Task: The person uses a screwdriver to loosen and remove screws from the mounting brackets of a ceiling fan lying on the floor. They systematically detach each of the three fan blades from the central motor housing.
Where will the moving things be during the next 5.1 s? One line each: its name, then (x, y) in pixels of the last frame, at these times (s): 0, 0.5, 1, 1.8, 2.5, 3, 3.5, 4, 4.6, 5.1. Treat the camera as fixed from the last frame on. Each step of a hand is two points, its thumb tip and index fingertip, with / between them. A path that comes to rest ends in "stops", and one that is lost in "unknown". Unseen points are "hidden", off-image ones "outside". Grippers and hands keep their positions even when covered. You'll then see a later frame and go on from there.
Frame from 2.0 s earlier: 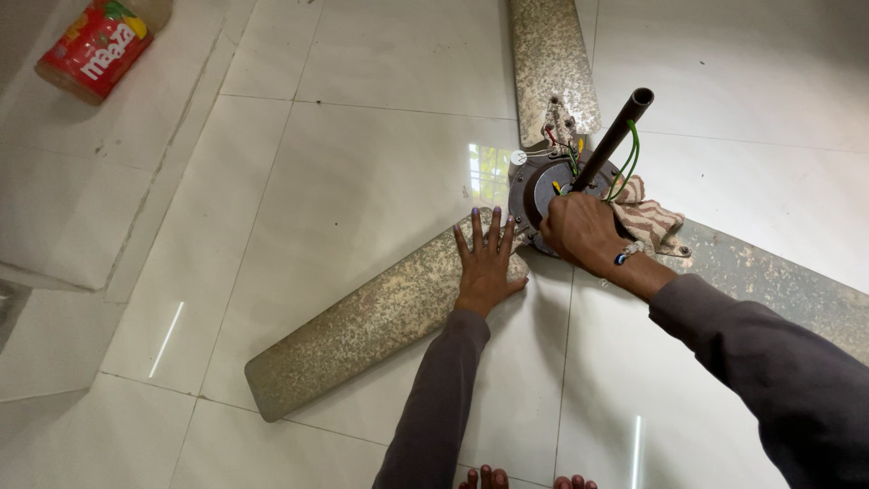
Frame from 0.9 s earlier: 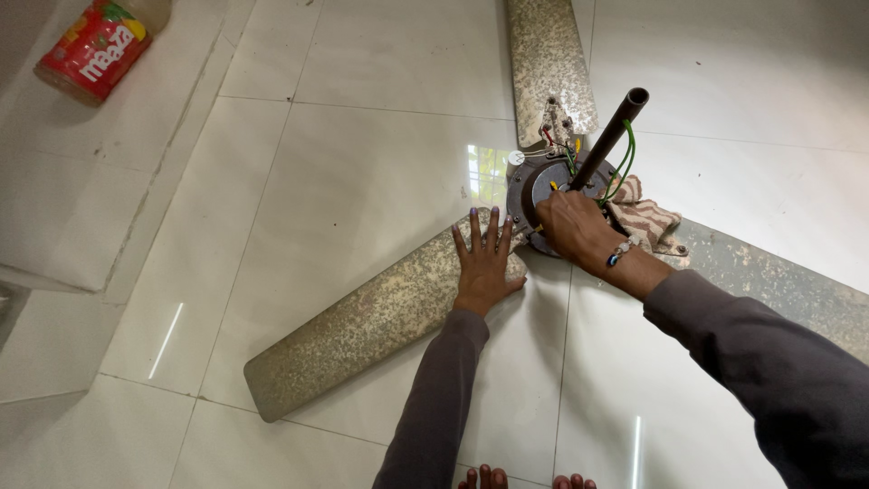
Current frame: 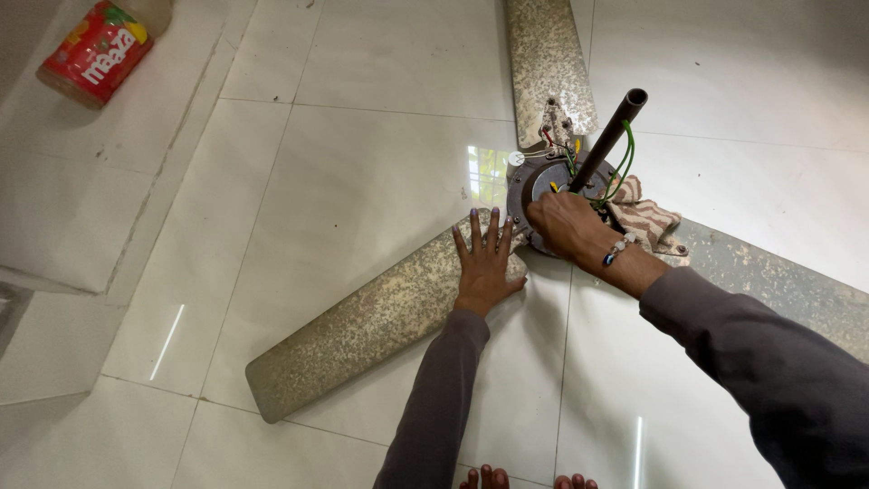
right hand: (549, 224)/(552, 223) (547, 221)/(544, 217) (551, 218)/(556, 223) (544, 220)/(546, 221) (523, 240)/(531, 219) (535, 213)/(544, 216) (533, 226)/(536, 210) (554, 209)/(554, 218) (539, 238)/(544, 225) (546, 209)/(539, 219)

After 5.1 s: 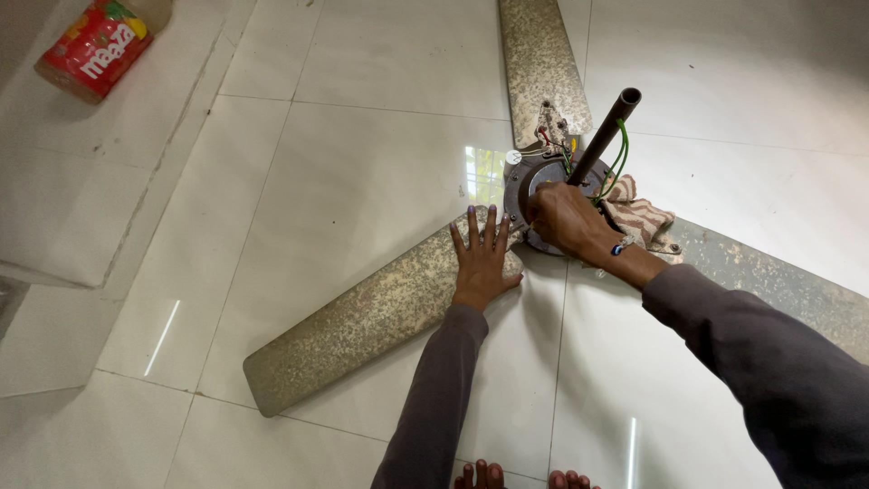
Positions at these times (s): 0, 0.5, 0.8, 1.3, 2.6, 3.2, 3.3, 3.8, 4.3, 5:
yellow-handled screwdriver: (532, 225) (533, 226) (534, 227) (535, 228) (547, 228) (534, 219) (535, 220) (543, 252) (553, 302) (532, 217)
small dark screw: hidden hidden hidden hidden hidden hidden hidden hidden (545, 345) (516, 339)
left hand: (523, 281)/(505, 216) (522, 281)/(506, 215) (524, 281)/(507, 216) (522, 279)/(506, 215) (523, 283)/(507, 217) (522, 286)/(508, 218) (523, 286)/(508, 219) (523, 283)/(506, 222) (500, 319)/(495, 271) (452, 285)/(497, 237)
right hand: (543, 210)/(536, 219) (530, 229)/(526, 207) (529, 215)/(554, 224) (551, 223)/(543, 216) (567, 252)/(545, 241) (520, 238)/(537, 234) (527, 236)/(537, 234) (540, 281)/(548, 273) (564, 331)/(551, 311) (541, 210)/(549, 221)

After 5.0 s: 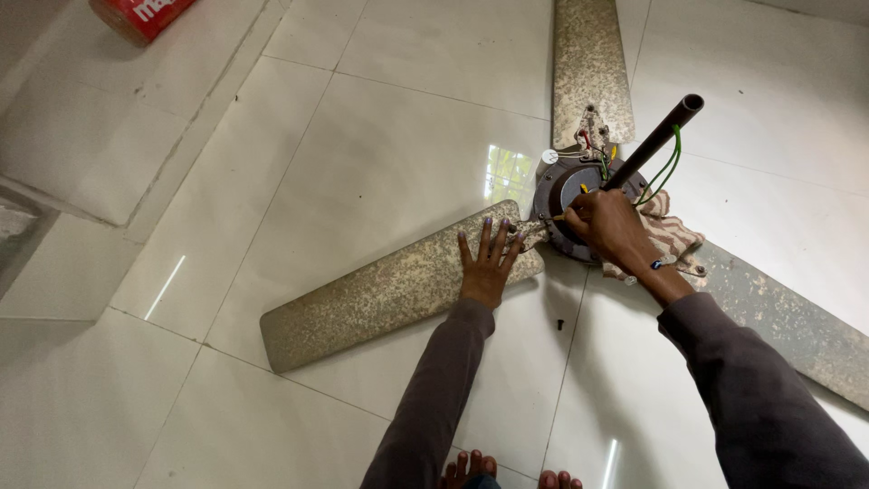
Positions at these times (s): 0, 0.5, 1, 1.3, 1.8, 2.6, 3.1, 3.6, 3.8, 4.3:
left hand: (469, 275)/(521, 234) (471, 276)/(522, 232) (477, 282)/(523, 233) (495, 278)/(525, 227) (491, 271)/(524, 228) (494, 270)/(525, 227) (491, 273)/(523, 228) (488, 270)/(524, 226) (490, 271)/(523, 227) (496, 270)/(525, 227)
right hand: (570, 211)/(576, 223) (572, 208)/(574, 214) (566, 214)/(571, 219) (565, 212)/(569, 213) (558, 200)/(576, 214) (568, 210)/(574, 210) (567, 211)/(568, 212) (558, 205)/(560, 207) (568, 204)/(569, 212) (558, 209)/(575, 214)

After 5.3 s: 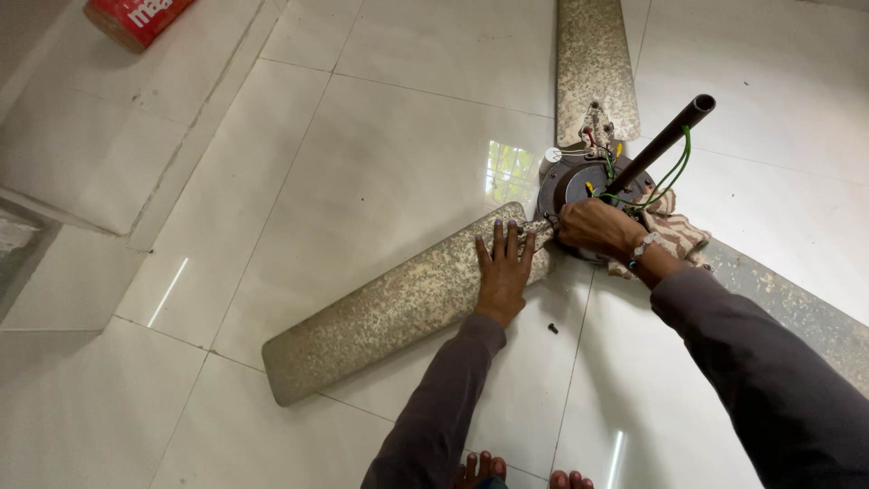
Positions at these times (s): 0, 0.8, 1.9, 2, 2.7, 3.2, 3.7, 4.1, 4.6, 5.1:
mottled fan blade: (403, 306) (416, 327) (418, 316) (418, 316) (418, 316) (418, 316) (418, 316) (418, 316) (410, 299) (401, 285)
left hand: (510, 287)/(532, 228) (519, 291)/(532, 231) (521, 294)/(534, 234) (518, 292)/(534, 234) (517, 283)/(534, 229) (518, 283)/(533, 230) (521, 295)/(535, 235) (515, 286)/(534, 232) (511, 284)/(536, 228) (488, 278)/(528, 234)
right hand: (571, 221)/(596, 228) (570, 233)/(571, 228) (563, 226)/(579, 228) (566, 221)/(586, 225) (571, 210)/(580, 216) (564, 210)/(575, 208) (573, 212)/(588, 220) (568, 212)/(576, 213) (579, 222)/(588, 218) (575, 222)/(580, 226)

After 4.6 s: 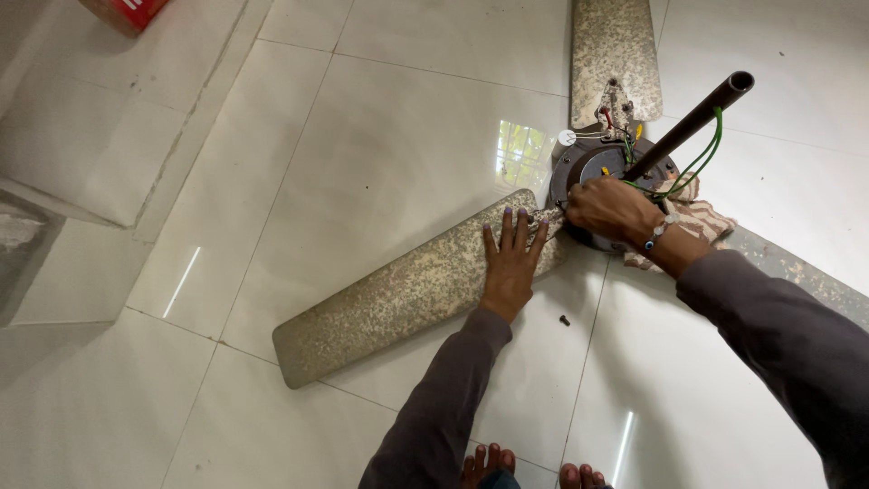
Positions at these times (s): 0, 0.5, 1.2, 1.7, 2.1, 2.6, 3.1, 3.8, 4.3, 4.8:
yellow-handled screwdriver: (569, 207) (570, 209) (549, 205) (550, 210) (551, 201) (548, 209) (550, 202) (550, 222) (549, 204) (552, 213)
mottled fan blade: (415, 292) (406, 277) (404, 276) (402, 276) (412, 280) (406, 278) (400, 285) (402, 269) stops
left hand: (519, 276)/(544, 218) (495, 270)/(536, 224) (498, 277)/(541, 227) (494, 276)/(538, 228) (500, 277)/(540, 229) (503, 299)/(489, 209) (509, 299)/(494, 210) (498, 299)/(496, 211) stops
right hand: (588, 211)/(599, 207) (584, 211)/(590, 215) (561, 215)/(568, 214) (563, 226)/(570, 214) (557, 212)/(566, 214) (563, 220)/(567, 212) (565, 215)/(569, 213) (566, 217)/(565, 207) (565, 212)/(569, 219) (574, 209)/(574, 208)

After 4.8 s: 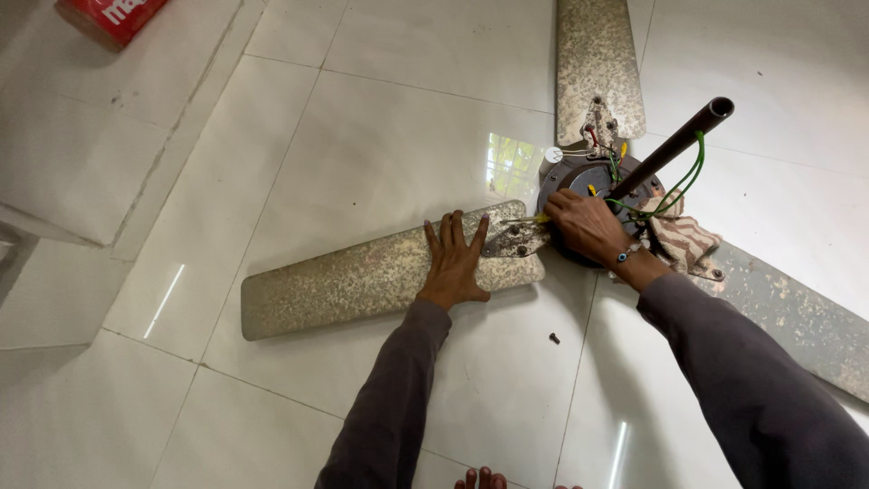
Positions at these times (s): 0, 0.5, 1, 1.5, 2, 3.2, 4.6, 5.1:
yellow-handled screwdriver: (540, 219) (566, 216) (567, 208) (568, 207) (552, 212) hidden (550, 192) (538, 210)
right hand: (562, 214)/(561, 213) (579, 213)/(588, 217) (581, 207)/(578, 207) (585, 204)/(578, 205) (563, 198)/(577, 205) (558, 192)/(577, 202) (545, 200)/(574, 202) (559, 216)/(563, 222)

